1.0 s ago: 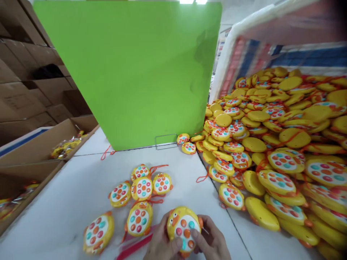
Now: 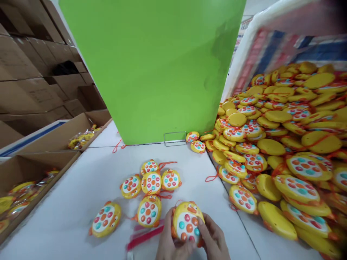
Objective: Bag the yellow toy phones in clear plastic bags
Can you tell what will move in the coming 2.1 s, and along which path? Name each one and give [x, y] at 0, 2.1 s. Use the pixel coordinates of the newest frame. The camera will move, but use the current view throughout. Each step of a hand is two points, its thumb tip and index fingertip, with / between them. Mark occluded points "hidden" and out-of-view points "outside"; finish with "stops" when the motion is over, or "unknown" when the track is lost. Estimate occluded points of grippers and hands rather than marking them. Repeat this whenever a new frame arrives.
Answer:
yellow duck toy phone: [188, 222] [125, 147]
yellow duck toy phone: [243, 199] [189, 230]
left hand: [191, 241]/[176, 208] [181, 223]/[178, 209]
right hand: [199, 218]/[193, 215] [208, 225]/[200, 212]

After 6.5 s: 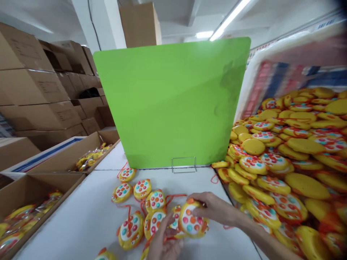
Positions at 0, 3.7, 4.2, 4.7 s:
yellow duck toy phone: [193, 218] [128, 211] stops
yellow duck toy phone: hidden outside [148, 246] [138, 202]
yellow duck toy phone: [263, 213] [263, 213] [263, 213] [234, 236]
left hand: [180, 237]/[173, 215] outside [150, 250]/[149, 236] [179, 251]/[189, 255]
right hand: [194, 210]/[188, 209] outside [234, 250]/[232, 235] [250, 248]/[231, 228]

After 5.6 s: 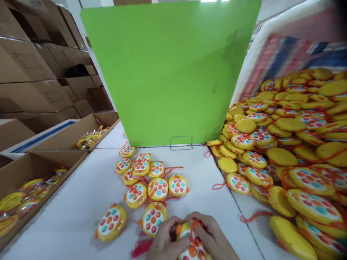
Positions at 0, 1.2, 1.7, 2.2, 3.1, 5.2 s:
yellow duck toy phone: [191, 244] [180, 226] [158, 196] [148, 176] stops
yellow duck toy phone: [239, 183] [239, 183] [239, 183] [212, 194] [187, 230] [109, 196]
yellow duck toy phone: [227, 165] [227, 165] [227, 165] [227, 165] [227, 165] [190, 226]
left hand: [189, 236]/[186, 223] [183, 237]/[172, 209] [150, 199]/[150, 190] [191, 217]/[186, 204] [181, 221]/[176, 212] [181, 220]/[178, 210]
right hand: [190, 219]/[185, 225] [186, 227]/[185, 209] [217, 201]/[216, 189] [215, 203]/[210, 202] [200, 235]/[193, 220] [200, 221]/[192, 218]

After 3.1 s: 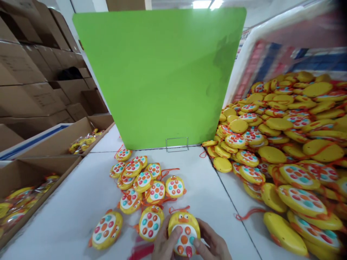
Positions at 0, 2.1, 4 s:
yellow duck toy phone: [184, 233] [104, 202] [104, 202]
yellow duck toy phone: [222, 165] [187, 228] [169, 186]
yellow duck toy phone: [285, 233] [285, 233] [202, 236]
left hand: [177, 223]/[173, 214] [178, 223]/[175, 213] [199, 232]/[193, 220]
right hand: [197, 236]/[190, 222] [196, 222]/[189, 219] unknown

